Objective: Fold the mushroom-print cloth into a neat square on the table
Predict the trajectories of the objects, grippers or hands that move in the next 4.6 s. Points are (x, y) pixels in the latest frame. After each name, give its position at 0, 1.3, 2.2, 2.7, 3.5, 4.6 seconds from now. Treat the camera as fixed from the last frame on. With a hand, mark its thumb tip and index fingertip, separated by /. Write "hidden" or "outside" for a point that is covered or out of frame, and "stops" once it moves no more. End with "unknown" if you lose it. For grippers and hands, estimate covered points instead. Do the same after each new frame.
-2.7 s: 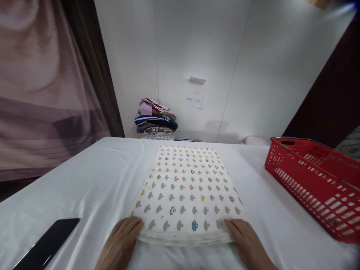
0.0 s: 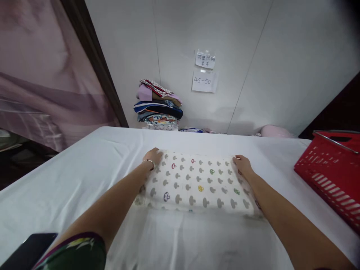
white mushroom-print cloth: (199, 182) (204, 188) (199, 185) (196, 185) (196, 188) (197, 185)
left hand: (162, 154)/(159, 151) (143, 192)/(141, 181) (136, 190)/(139, 178) (137, 187)/(139, 178) (173, 179)/(171, 168) (174, 161)/(168, 153)
right hand: (232, 159)/(233, 157) (258, 203)/(257, 188) (256, 206)/(255, 192) (254, 207)/(251, 192) (213, 192)/(212, 176) (219, 167)/(222, 160)

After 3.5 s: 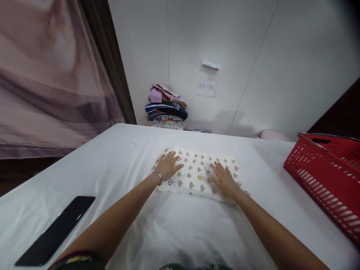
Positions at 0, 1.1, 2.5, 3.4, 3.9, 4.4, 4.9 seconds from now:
white mushroom-print cloth: (198, 173) (199, 175) (184, 174) stops
left hand: (181, 165)/(178, 158) (180, 154)/(174, 147) (145, 155)/(137, 155) (223, 240)/(224, 215) (229, 233)/(225, 218) (220, 222)/(221, 220) (217, 225)/(220, 221)
right hand: (211, 176)/(212, 166) (218, 161)/(221, 155) (224, 216)/(223, 220) (233, 179)/(234, 176) (230, 177)/(232, 171) stops

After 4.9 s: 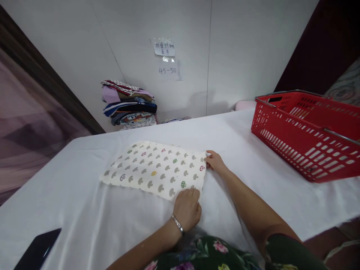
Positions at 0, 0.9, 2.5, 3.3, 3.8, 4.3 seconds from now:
white mushroom-print cloth: (157, 169) (157, 170) (165, 172) (166, 172) (166, 171) (163, 171)
left hand: (195, 205)/(198, 201) (197, 206)/(199, 202) (105, 164)/(102, 163) (146, 151)/(143, 145) (145, 145)/(141, 142) (149, 151)/(147, 147)
right hand: (206, 159)/(205, 152) (207, 156)/(205, 155) (187, 206)/(169, 198) (185, 205)/(167, 200) (181, 203)/(165, 201) (184, 211)/(166, 201)

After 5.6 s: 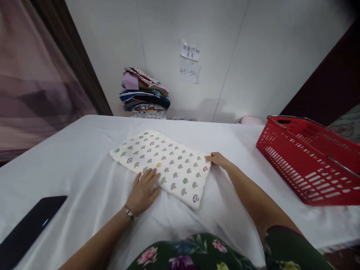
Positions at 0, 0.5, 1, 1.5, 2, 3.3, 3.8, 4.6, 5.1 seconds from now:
left hand: (158, 188)/(161, 175) (189, 201)/(196, 191) (205, 197)/(204, 187) (213, 157)/(208, 158) (208, 157)/(207, 158) (207, 153)/(208, 151) (203, 146)/(205, 143) (213, 156)/(215, 152) (188, 149)/(188, 147)
right hand: (206, 158)/(208, 160) (207, 155)/(209, 154) (215, 154)/(211, 157) (215, 157)/(212, 155) (214, 157)/(212, 156) stops

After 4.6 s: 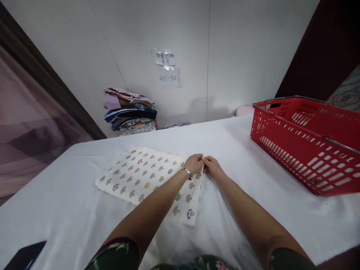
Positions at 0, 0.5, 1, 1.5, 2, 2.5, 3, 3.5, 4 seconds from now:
white mushroom-print cloth: (152, 178) (154, 182) (152, 179) (153, 180) (159, 183) (164, 182) (180, 190) (177, 184) (177, 184)
left hand: (201, 161)/(204, 156) (176, 158)/(177, 156) (183, 161)/(186, 158) (205, 207)/(207, 192) (189, 235)/(192, 214) (196, 222)/(196, 213) (177, 187)/(175, 175) (122, 179)/(118, 178) (112, 188)/(108, 191)
right hand: (202, 159)/(204, 161) (203, 160)/(205, 159) (208, 163)/(207, 159) (206, 163)/(205, 162) (204, 167)/(204, 166) (206, 163)/(209, 161) (212, 164)/(214, 159) (213, 162)/(216, 157) (212, 162)/(216, 153)

